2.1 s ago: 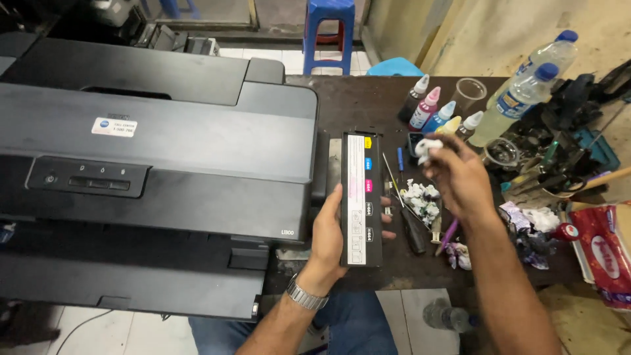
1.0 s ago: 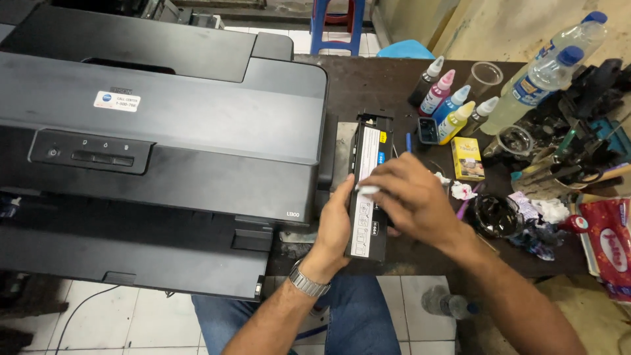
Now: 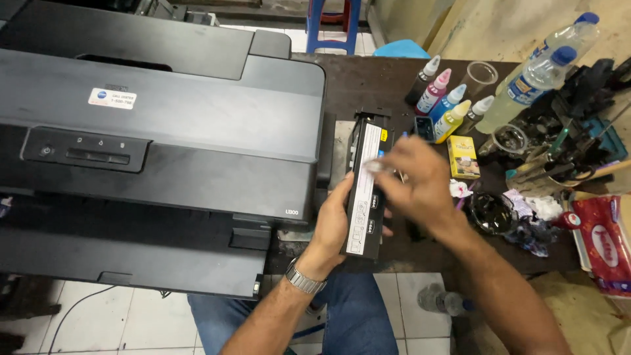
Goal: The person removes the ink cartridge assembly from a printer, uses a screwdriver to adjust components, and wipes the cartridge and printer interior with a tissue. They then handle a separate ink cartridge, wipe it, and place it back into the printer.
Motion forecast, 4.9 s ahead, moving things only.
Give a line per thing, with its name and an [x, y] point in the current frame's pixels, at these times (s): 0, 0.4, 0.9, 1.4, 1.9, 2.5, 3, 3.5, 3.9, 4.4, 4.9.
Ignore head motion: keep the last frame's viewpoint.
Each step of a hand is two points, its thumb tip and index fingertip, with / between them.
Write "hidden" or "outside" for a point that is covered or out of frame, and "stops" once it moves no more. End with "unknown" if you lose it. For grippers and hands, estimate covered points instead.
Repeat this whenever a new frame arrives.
crumpled white tissue: [375, 167] [403, 174] [401, 176] [378, 179] [377, 181] [376, 189] [384, 160] [366, 196] [360, 195] [354, 218] [357, 210]
left hand: [351, 171]/[377, 191] [347, 169]/[379, 186] [346, 170]/[380, 185] [348, 172]/[377, 190] [348, 175]/[371, 193] [344, 174]/[369, 195] [349, 176]/[375, 199] [351, 181]/[363, 200] [349, 187]/[367, 203] [349, 179]/[363, 192] [341, 183]/[361, 184]
right hand: [372, 174]/[376, 167] [405, 168]/[399, 165] [400, 169]/[396, 162] [376, 179]/[376, 173] [373, 188]/[374, 184] [377, 195]/[376, 185] [380, 165]/[383, 155] [367, 205]/[367, 193] [359, 203]/[360, 188] [353, 221]/[353, 213] [357, 215]/[354, 209]

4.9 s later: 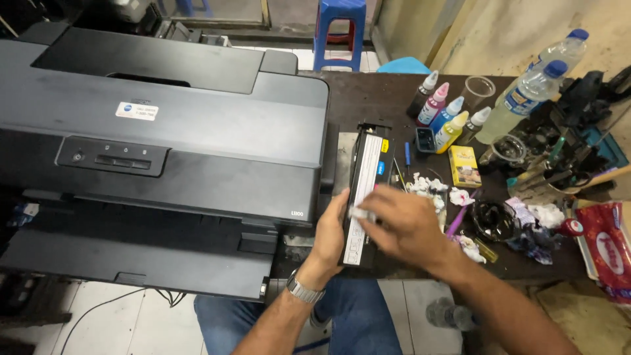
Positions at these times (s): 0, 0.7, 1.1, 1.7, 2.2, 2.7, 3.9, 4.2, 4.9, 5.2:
crumpled white tissue: [360, 213] [389, 208] [387, 180] [369, 164] [365, 201] [365, 214] [360, 191] [352, 208] [360, 190] [350, 227]
left hand: [345, 189]/[364, 190] [353, 182]/[381, 193] [347, 182]/[381, 201] [350, 186]/[384, 205] [352, 187]/[381, 200] [354, 187]/[366, 192] [351, 187]/[379, 197] [348, 189]/[366, 192] [352, 198]/[380, 211] [346, 188]/[369, 199]
right hand: [359, 217]/[357, 212] [379, 215]/[375, 203] [382, 175]/[381, 165] [374, 176]/[370, 159] [379, 212]/[362, 202] [376, 231]/[364, 223] [372, 197]/[364, 193] [361, 218]/[356, 217] [365, 201]/[364, 199] [359, 236]/[354, 230]

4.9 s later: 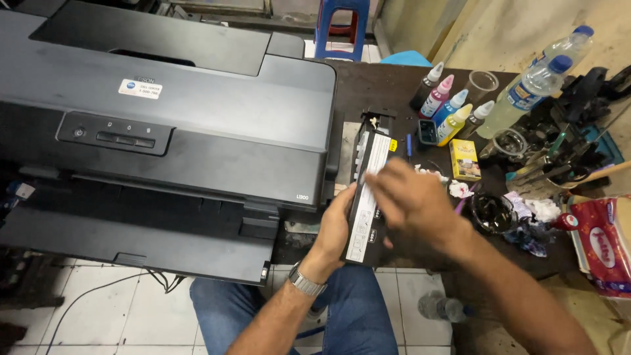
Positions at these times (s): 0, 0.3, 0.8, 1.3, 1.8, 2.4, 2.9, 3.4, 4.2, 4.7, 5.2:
black ink tank cover with white and colored labels: [371, 198] [372, 194] [377, 200] [379, 194] [372, 197] [377, 191] [377, 171] [377, 172] [368, 171] [374, 180] [374, 199]
crumpled white tissue: [366, 177] [356, 213] [382, 141] [380, 179] [378, 219] [395, 170] [399, 238] [390, 234] [379, 225] [363, 217] [368, 189]
left hand: [358, 185]/[385, 200] [352, 175]/[374, 187] [362, 180]/[391, 206] [365, 174]/[379, 186] [354, 178]/[359, 194] [360, 176]/[381, 191] [355, 166]/[389, 174] [352, 170]/[391, 177] [344, 171]/[387, 175] [348, 178]/[385, 185] [354, 194]/[367, 202]
right hand: [371, 189]/[370, 187] [364, 222]/[359, 216] [385, 147]/[382, 141] [379, 212]/[373, 208] [382, 230]/[373, 229] [391, 174]/[392, 167] [392, 238]/[390, 230] [380, 235]/[382, 227] [378, 233]/[377, 224] [367, 227]/[362, 221] [372, 196]/[368, 188]

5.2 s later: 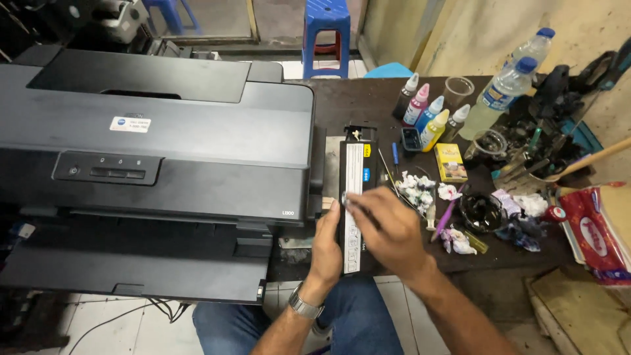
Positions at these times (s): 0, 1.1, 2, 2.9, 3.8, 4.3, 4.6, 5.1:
black ink tank cover with white and colored labels: [357, 207] [352, 209] [350, 203] [437, 243] [412, 180] [402, 172] [401, 171] [394, 170]
crumpled white tissue: [345, 198] [344, 230] [386, 207] [386, 207] [386, 207] [386, 207] [386, 207] hidden
left hand: [336, 205]/[352, 211] [328, 215]/[334, 206] [339, 202]/[354, 189] [409, 254]/[408, 242] [384, 231]/[371, 190] [381, 229]/[373, 194] stops
right hand: [352, 205]/[347, 197] [346, 238]/[344, 233] [390, 232]/[392, 216] [482, 263]/[436, 264] [422, 198]/[424, 184] [411, 188]/[413, 173] [410, 187]/[412, 173] [402, 186]/[404, 172]

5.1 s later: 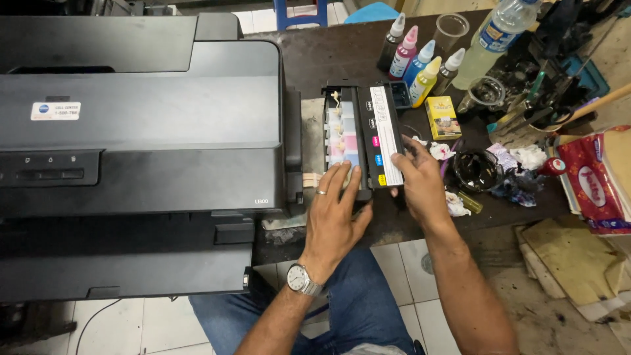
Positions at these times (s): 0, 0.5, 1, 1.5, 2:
left hand: [367, 204]/[359, 168] [374, 197]/[360, 165] stops
right hand: [392, 155]/[393, 138] [391, 157]/[395, 141] [397, 160]/[400, 143] [394, 157]/[398, 136] [396, 120]/[402, 114]

